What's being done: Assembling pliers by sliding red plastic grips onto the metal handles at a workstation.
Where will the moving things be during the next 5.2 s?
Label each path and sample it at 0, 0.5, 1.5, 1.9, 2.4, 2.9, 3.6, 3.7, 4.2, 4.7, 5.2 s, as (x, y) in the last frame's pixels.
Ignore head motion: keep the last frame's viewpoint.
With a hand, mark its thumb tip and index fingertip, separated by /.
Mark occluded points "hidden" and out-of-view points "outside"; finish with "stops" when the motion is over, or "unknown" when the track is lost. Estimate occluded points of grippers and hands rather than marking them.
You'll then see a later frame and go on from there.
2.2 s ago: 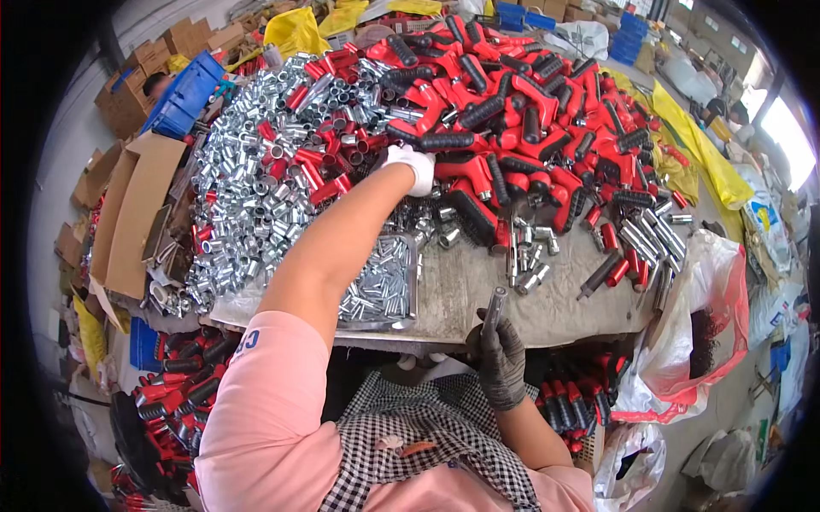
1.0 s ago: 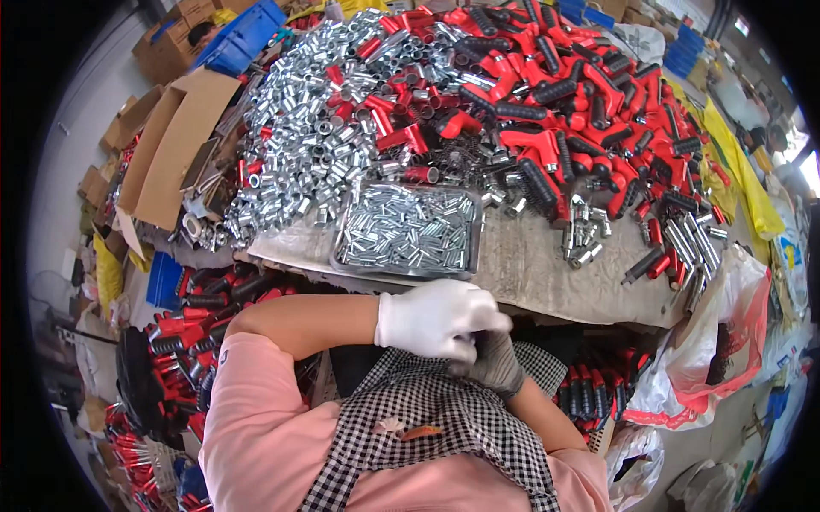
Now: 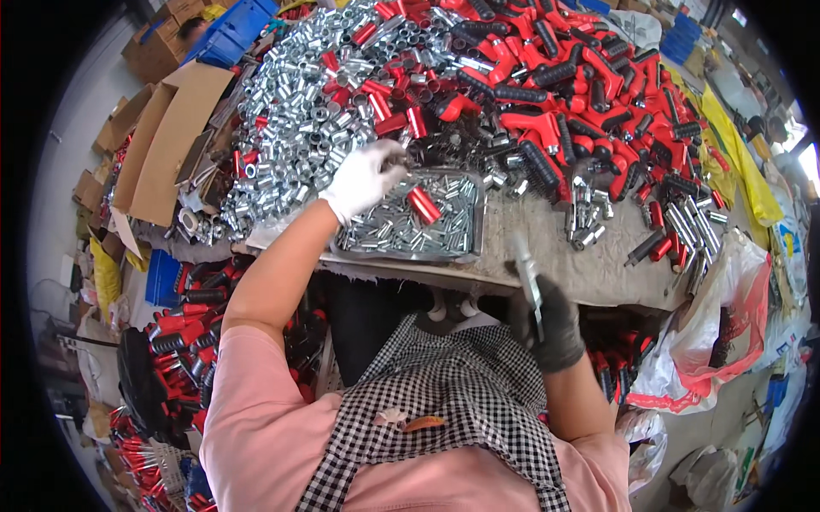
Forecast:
steel inner rod: (528, 279) (499, 293) (479, 314) (511, 310) (547, 245) (548, 237) (501, 272) (503, 292) hidden hidden hidden
slotted steel barrel tube: hidden hidden hidden hidden hidden hidden (433, 206) (433, 228) (446, 322) (445, 318) (456, 296)
left hand: (401, 170)/(402, 155) (415, 241)/(431, 219) (460, 330)/(474, 304) (494, 319)/(494, 295) (517, 113)/(508, 113) (522, 113)/(510, 108) (425, 208)/(426, 171) (424, 226)/(415, 182) (417, 307)/(429, 308) (432, 293)/(433, 303) (399, 211)/(402, 199)
right hand: (540, 272)/(507, 268) (532, 322)/(513, 299) (498, 324)/(498, 289) (492, 330)/(511, 282) (551, 263)/(551, 251) (550, 255)/(551, 244) (508, 296)/(516, 278) (497, 304)/(507, 285) (445, 350)/(469, 286) (443, 341)/(449, 306) (457, 320)/(470, 294)

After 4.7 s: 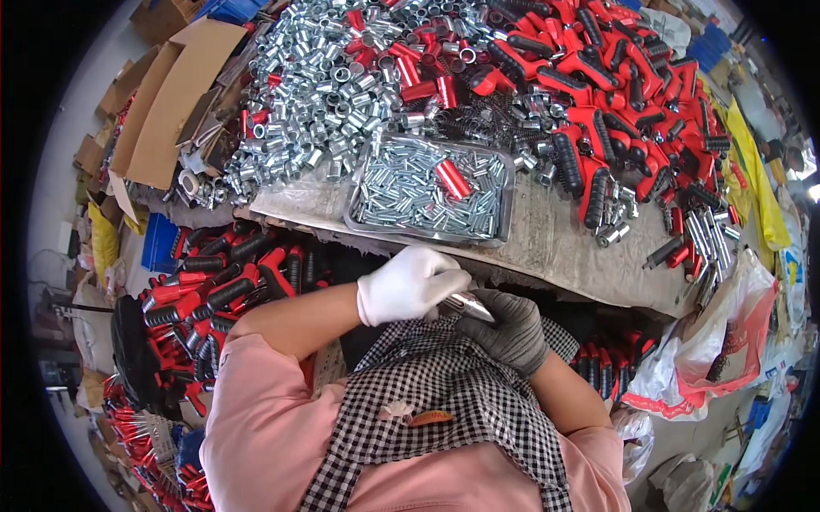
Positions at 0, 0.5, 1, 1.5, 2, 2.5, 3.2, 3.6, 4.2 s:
slotted steel barrel tube: (466, 305) (480, 282) (476, 302) (453, 286) (479, 318) (483, 310) (465, 329) (487, 310) (506, 277)
shiny red metal sleeve: (452, 179) (452, 179) (452, 179) (452, 179) (452, 179) (452, 179) (452, 179) (452, 179) (441, 217)
left hand: (457, 278)/(455, 288) (426, 184)/(431, 171) (475, 261)/(466, 265) (430, 221)/(425, 229) (465, 269)/(462, 271) (469, 295)/(464, 290) (457, 344)/(449, 315) (462, 286)/(475, 245) (439, 239)/(445, 201)
right hand: (461, 328)/(470, 292) (480, 309)/(494, 282) (467, 330)/(484, 290) (500, 333)/(516, 306) (465, 353)/(502, 276) (470, 335)/(485, 300) (468, 346)/(479, 314) (498, 339)/(501, 299) (524, 326)/(512, 297)

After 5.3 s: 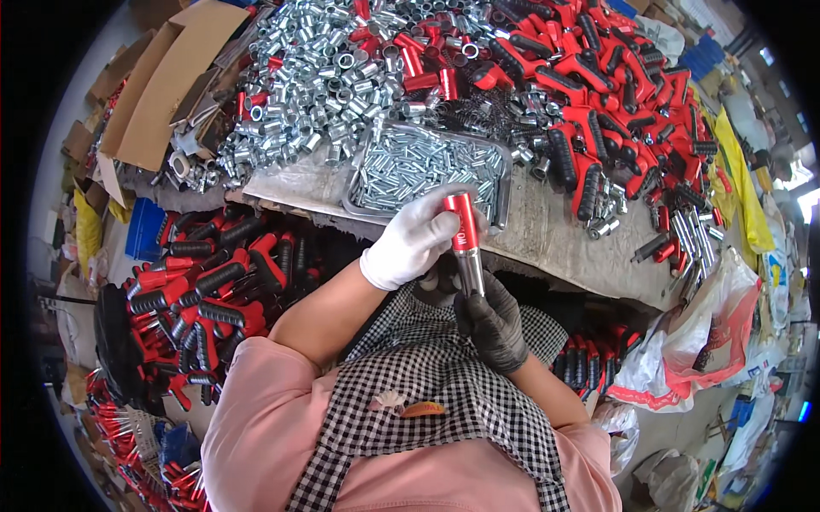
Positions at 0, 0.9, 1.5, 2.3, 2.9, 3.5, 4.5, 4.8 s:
slotted steel barrel tube: (470, 271) (419, 313) (405, 279) hidden hidden (394, 335) (433, 293) (415, 308)
shiny red metal sleeve: (461, 223) (437, 256) (423, 235) (466, 270) (457, 267) (457, 338) (464, 301) (460, 315)
red and black pistol grip: (586, 186) (586, 186) (586, 186) (586, 186) (605, 252) (537, 305) (519, 319) (519, 331)
left hand: (449, 214)/(474, 190) (435, 287)/(455, 283) (443, 274)/(431, 269) (466, 295)/(458, 275) (450, 281)/(440, 268) (430, 361)/(422, 349) (438, 296)/(426, 288) (447, 321)/(435, 315)
right hand: (476, 297)/(456, 279) (547, 171)/(551, 160) (585, 123)/(583, 120) (522, 257)/(541, 192) (622, 253)/(607, 211) (516, 345)/(495, 336) (506, 336)/(496, 301) (507, 351)/(493, 313)

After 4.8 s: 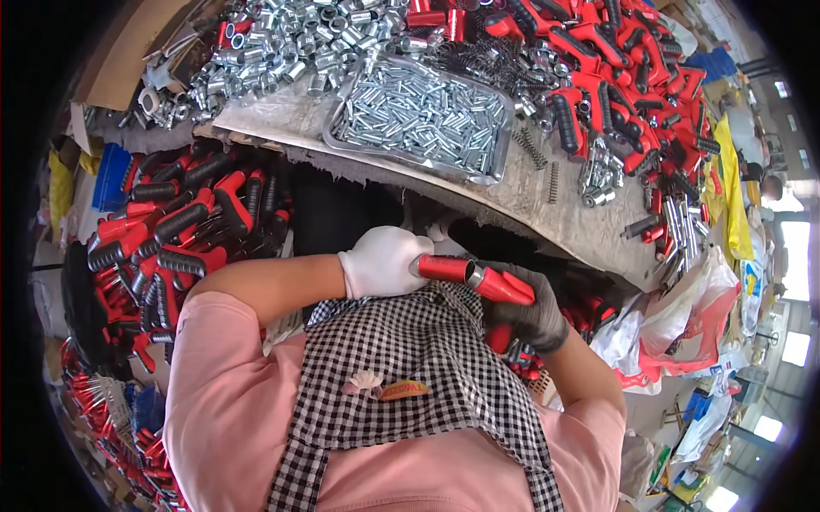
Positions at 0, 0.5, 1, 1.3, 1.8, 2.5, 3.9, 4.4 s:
slotted steel barrel tube: (394, 258) (359, 284) hidden hidden hidden hidden (416, 81) (361, 273)
shiny red metal sleeve: (443, 269) (446, 295) (445, 252) (449, 246) (444, 264) (438, 283) (497, 217) (456, 290)
red and black pistol grip: (507, 293) (536, 270) (503, 276) (509, 271) (501, 285) (501, 301) (520, 301) (553, 265)
left hand: (428, 275)/(414, 268) (412, 319)/(405, 306) (407, 245)/(403, 241) (410, 241)/(401, 234) (420, 260)/(406, 253) (415, 296)/(403, 287) (474, 160)/(477, 151) (414, 323)/(402, 306)
right hand: (494, 314)/(479, 270) (508, 310)/(485, 292) (485, 298)/(477, 256) (490, 291)/(484, 247) (485, 309)/(481, 264) (493, 307)/(472, 280) (551, 271)/(493, 239) (517, 308)/(500, 283)

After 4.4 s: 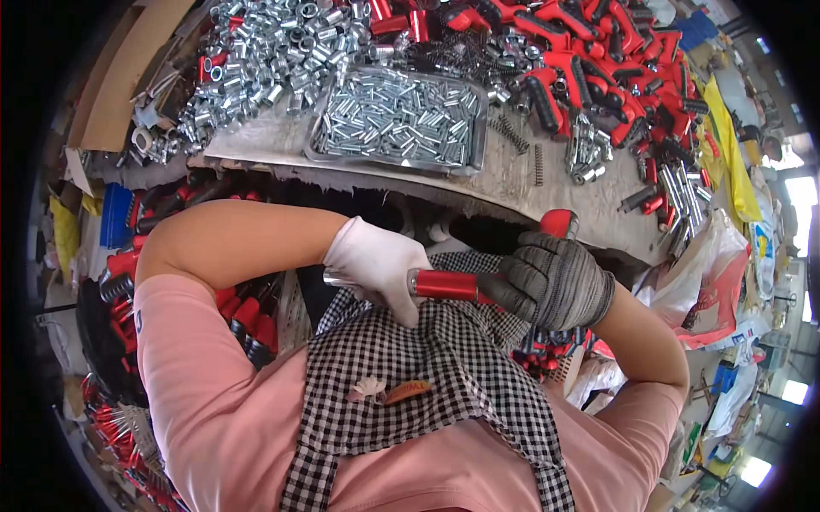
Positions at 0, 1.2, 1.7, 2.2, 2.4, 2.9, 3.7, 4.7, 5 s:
slotted steel barrel tube: (352, 279) hidden hidden hidden hidden (383, 103) (413, 208) (436, 228) (434, 227)
shiny red metal sleeve: (446, 285) (447, 240) (453, 240) (439, 259) (421, 267) (385, 188) hidden hidden hidden
red and black pistol grip: (541, 250) (503, 278) (509, 259) (530, 238) (491, 269) (390, 257) (343, 278) (348, 283) (349, 281)
narrow steel nozzle: hidden hidden hidden hidden hidden hidden (503, 122) (453, 222) (457, 227)
left hand: (408, 322)/(396, 307) (416, 242)/(410, 232) (417, 247)/(408, 232) (408, 275)/(402, 260) (396, 269)/(390, 261) (369, 110)/(392, 110) (409, 230)/(418, 229) (443, 250)/(446, 224) (448, 250)/(471, 223)
right hand: (510, 298)/(488, 274) (490, 284)/(483, 255) (490, 278)/(481, 262) (494, 275)/(479, 249) (468, 293)/(447, 266) (396, 277)/(406, 217) (505, 138)/(506, 117) (442, 236)/(438, 207) (442, 254)/(432, 222)

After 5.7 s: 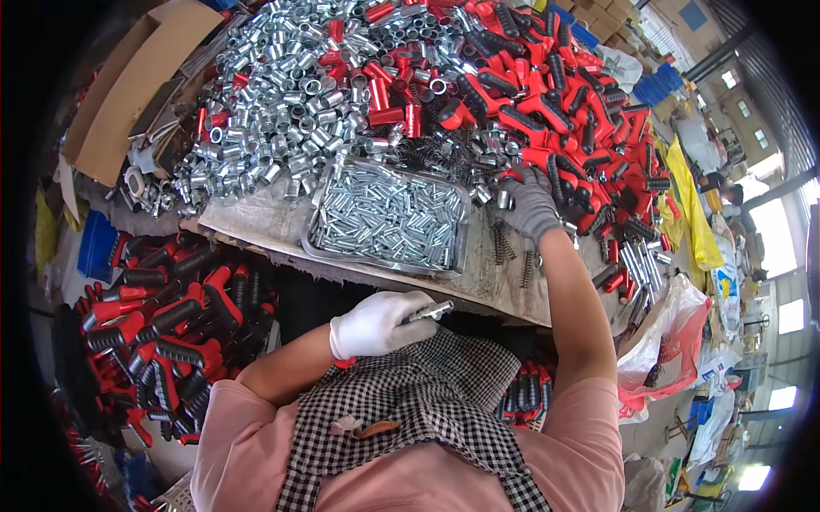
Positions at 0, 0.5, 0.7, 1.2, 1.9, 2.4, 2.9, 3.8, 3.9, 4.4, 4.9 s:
slotted steel barrel tube: (416, 316) (414, 320) (415, 336) (411, 336) (421, 348) (398, 340) hidden hidden hidden hidden hidden
red and black pistol grip: (345, 364) (332, 354) (327, 351) (316, 342) (326, 345) hidden hidden hidden hidden hidden hidden
narrow steel nozzle: (439, 310) (453, 310) (455, 314) (461, 326) (469, 343) (444, 336) (421, 354) (405, 374) (403, 385) (426, 356) (434, 346)
steel collar cap: (505, 200) (481, 302) (441, 333) (438, 331) (443, 346) (424, 337) (412, 352) (401, 373) (400, 382) (422, 357) (427, 347)
left hand: (429, 332)/(431, 315) (427, 344)/(422, 320) (425, 352)/(420, 331) (422, 354)/(420, 330) (430, 367)/(425, 345) (411, 363)/(414, 336) (402, 328)/(427, 301) (427, 295)/(432, 265) (434, 298)/(440, 270) (479, 324)/(488, 303) (428, 330)/(436, 313)
right hand: (501, 212)/(507, 185) (478, 314)/(477, 285) (441, 351)/(430, 314) (454, 331)/(464, 268) (458, 344)/(451, 294) (412, 360)/(413, 321) (372, 369)/(373, 351) (389, 406)/(368, 382) (390, 407)/(373, 384) (393, 382)/(386, 364) (385, 357)/(398, 336)

